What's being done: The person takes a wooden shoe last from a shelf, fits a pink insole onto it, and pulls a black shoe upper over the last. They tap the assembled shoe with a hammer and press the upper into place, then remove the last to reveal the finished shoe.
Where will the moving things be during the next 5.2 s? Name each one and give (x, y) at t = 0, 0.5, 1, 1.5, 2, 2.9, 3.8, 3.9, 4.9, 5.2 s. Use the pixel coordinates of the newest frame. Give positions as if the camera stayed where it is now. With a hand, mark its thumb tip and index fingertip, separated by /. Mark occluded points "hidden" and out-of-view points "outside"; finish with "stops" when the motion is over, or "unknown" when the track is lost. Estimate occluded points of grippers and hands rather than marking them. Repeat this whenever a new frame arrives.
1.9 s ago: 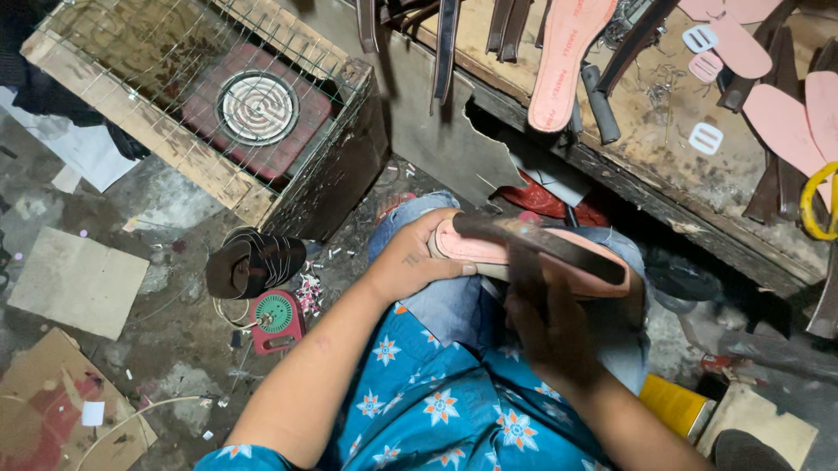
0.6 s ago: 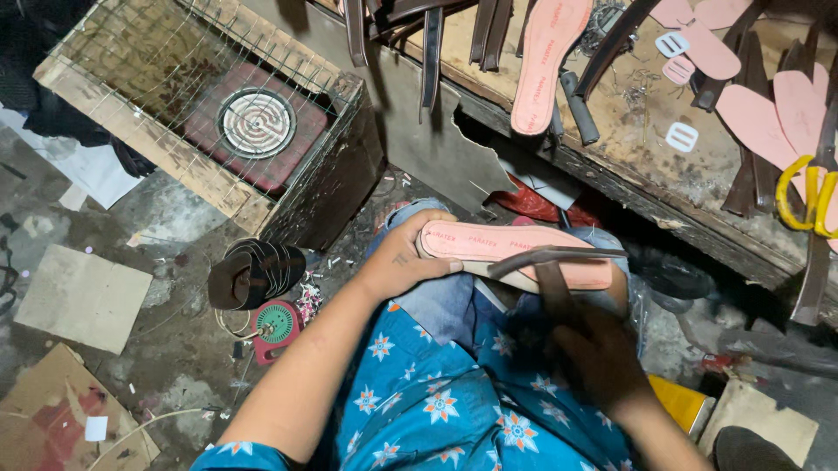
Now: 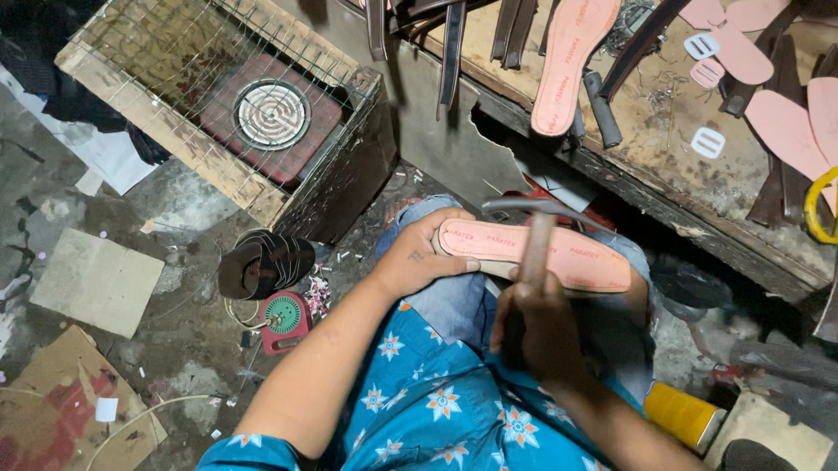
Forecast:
wooden shoe last with pink insole: (534, 256) (533, 257) (537, 259) (530, 255) (531, 260) (532, 274) (533, 271) (523, 261) (548, 317) (540, 325)
wooden-handled cobbler's hammer: (537, 246) (525, 255) (491, 265) (602, 366) (623, 317) (505, 176) (523, 169) (554, 214) hidden hidden
left hand: (472, 266)/(474, 225) (474, 269)/(476, 228) (472, 266)/(477, 223) (463, 269)/(458, 228) (514, 257)/(523, 226) (514, 270)/(523, 241) (512, 263)/(525, 228) (511, 259)/(530, 219) (503, 312)/(565, 327) (483, 240)/(581, 264)
right hand: (523, 289)/(512, 283) (506, 292)/(495, 300) (490, 301)/(500, 276) (606, 408)/(617, 400) (607, 371)/(608, 350) (531, 213)/(522, 156) (542, 220)/(540, 158) (570, 273)/(558, 232) (637, 262)/(594, 195) (623, 298)/(632, 217)

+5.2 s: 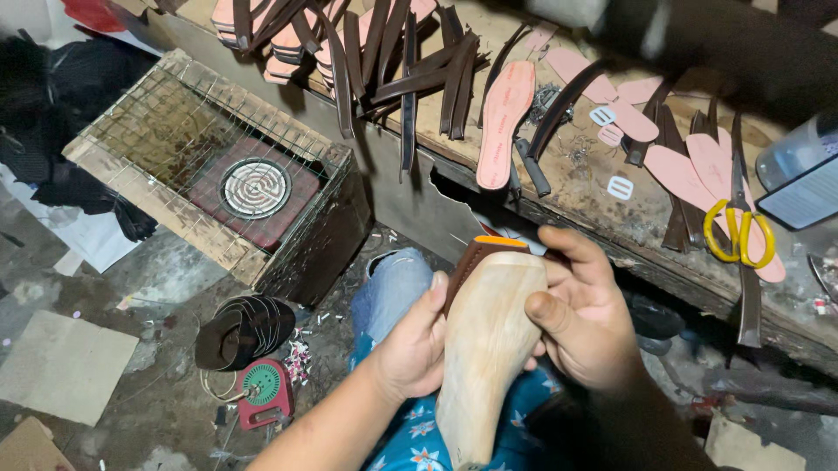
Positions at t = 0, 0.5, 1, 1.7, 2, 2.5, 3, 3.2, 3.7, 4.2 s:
wooden shoe last with pink insole: (487, 340) (482, 355) (470, 361) (513, 353) (486, 290) (475, 296) (480, 294) (486, 293) stops
left hand: (435, 273)/(520, 289) (433, 286)/(501, 277) (469, 306)/(468, 278) (505, 394)/(544, 345) (488, 335)/(485, 271) (520, 340)/(535, 288) (528, 334)/(535, 298) (531, 334)/(536, 299) (530, 329)/(537, 293) (531, 328)/(538, 291)
right hand: (543, 305)/(542, 242) (529, 317)/(537, 253) (506, 318)/(514, 268) (578, 301)/(557, 270) (567, 332)/(557, 298) (552, 339)/(544, 310) (560, 328)/(553, 309) (587, 230)/(587, 224) (582, 177)/(577, 168) (588, 179)/(579, 174)

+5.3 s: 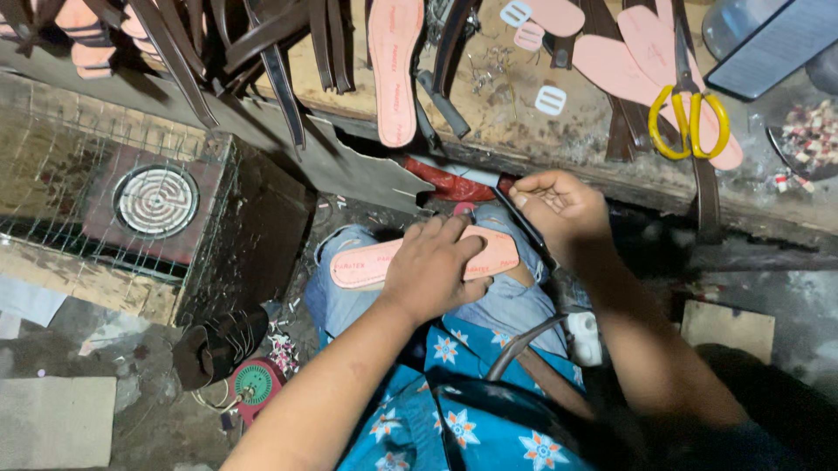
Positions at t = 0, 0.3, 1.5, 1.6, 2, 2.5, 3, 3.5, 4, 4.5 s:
wooden-handled cobbler's hammer: (547, 377) (547, 377) (547, 377) (547, 377) (547, 377) (547, 377) (550, 373) (543, 279) stops
left hand: (480, 289)/(478, 248) (479, 290)/(478, 245) (485, 283)/(477, 247) (481, 281)/(475, 245) (481, 274)/(481, 245) (483, 257)/(480, 250) (483, 259)/(481, 253) (486, 257)/(482, 250) (484, 262)/(479, 246) (487, 285)/(480, 244)
right hand: (522, 200)/(520, 189) (501, 249)/(501, 236) (494, 252)/(492, 248) (495, 254)/(490, 250) (503, 262)/(488, 254) (512, 269)/(498, 242) (550, 415)/(563, 410) (539, 322)/(547, 278) stops

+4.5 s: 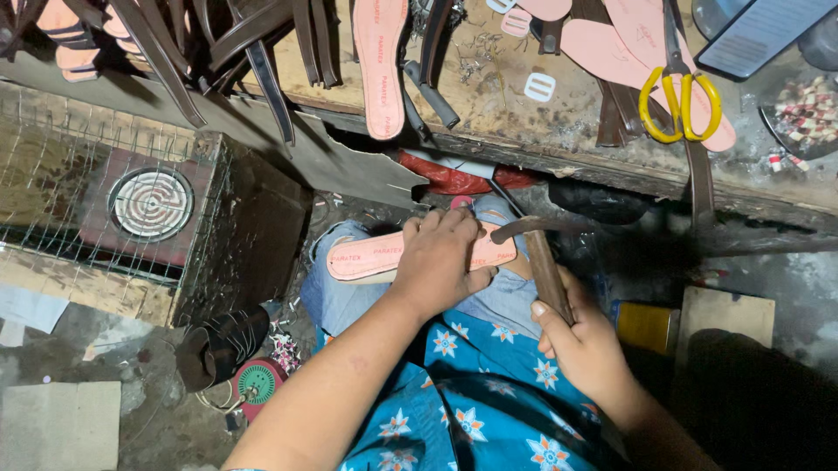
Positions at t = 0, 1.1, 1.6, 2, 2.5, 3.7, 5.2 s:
wooden-handled cobbler's hammer: (545, 268) (538, 272) (490, 223) (557, 84) (583, 49) (580, 59) (580, 59)
right hand: (536, 310)/(542, 269) (528, 312)/(538, 270) (483, 249)/(500, 215) (536, 135)/(568, 109) (578, 95)/(611, 49) (526, 72)/(532, 61) (487, 244)/(488, 240)

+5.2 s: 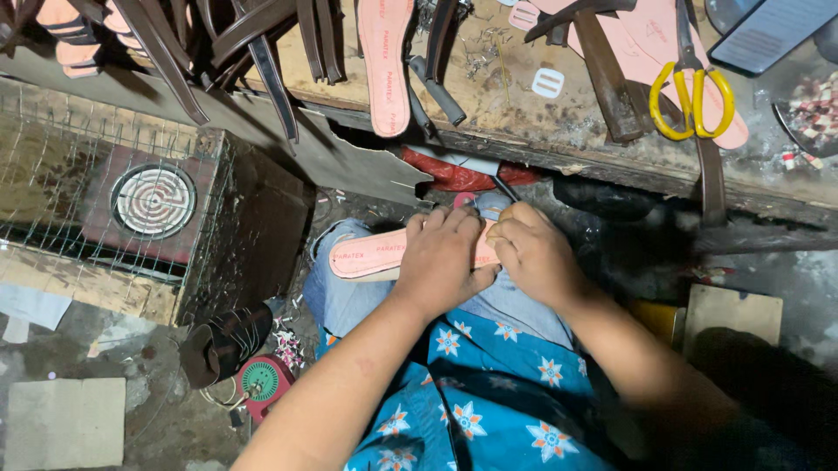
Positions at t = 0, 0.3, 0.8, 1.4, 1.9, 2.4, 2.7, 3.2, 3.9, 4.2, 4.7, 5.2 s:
wooden shoe last with pink insole: (423, 253) (424, 251) (425, 250) (425, 251) (425, 250) (426, 250) (425, 248) (403, 252) (325, 299) (327, 297) (331, 310) (393, 276)
wooden-handled cobbler's hammer: (605, 72) (605, 72) (609, 57) (582, 265) (619, 268) (573, 264) (583, 242) (582, 263) (491, 254) (511, 164) (523, 111) (532, 123)
left hand: (492, 274)/(480, 229) (491, 273)/(479, 229) (493, 272)/(480, 228) (491, 274)/(479, 228) (490, 274)/(478, 229) (491, 272)/(477, 226) (494, 283)/(480, 220) (424, 233)/(427, 208) (309, 243)/(313, 223) (313, 239)/(318, 223) (327, 273)/(314, 221) (395, 373)/(356, 285)
right hand: (496, 242)/(497, 238) (533, 186)/(542, 164) (602, 98)/(636, 58) (577, 300)/(569, 312) (581, 304)/(573, 297) (569, 302)/(562, 306) (580, 287)/(567, 307) (566, 301)/(562, 297) (493, 291)/(494, 247) (520, 211)/(539, 162) (509, 154)/(526, 120) (414, 216)/(410, 183)

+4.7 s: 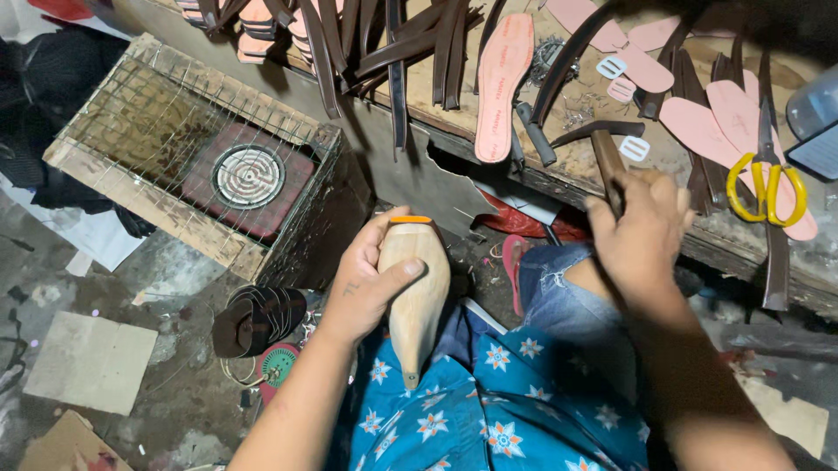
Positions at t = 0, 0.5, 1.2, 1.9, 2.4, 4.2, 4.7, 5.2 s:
wooden shoe last with pink insole: (414, 298) (464, 286) (103, 296) (229, 188) (229, 181) (478, 305) (522, 317) (455, 308)
black leather shoe upper: (813, 468) (813, 468) hidden hidden hidden outside (823, 437) (591, 335)
left hand: (422, 264)/(416, 220) (447, 375)/(426, 287) (188, 315)/(135, 313) (237, 220)/(232, 210) (223, 190)/(232, 184) (417, 325)/(433, 284) (480, 343)/(485, 306) (493, 364)/(525, 331)
right hand: (590, 204)/(613, 178) (498, 237)/(498, 209) (591, 274)/(595, 263) (605, 293)/(618, 287) (620, 305)/(631, 301) outside outside (565, 413)/(611, 354)

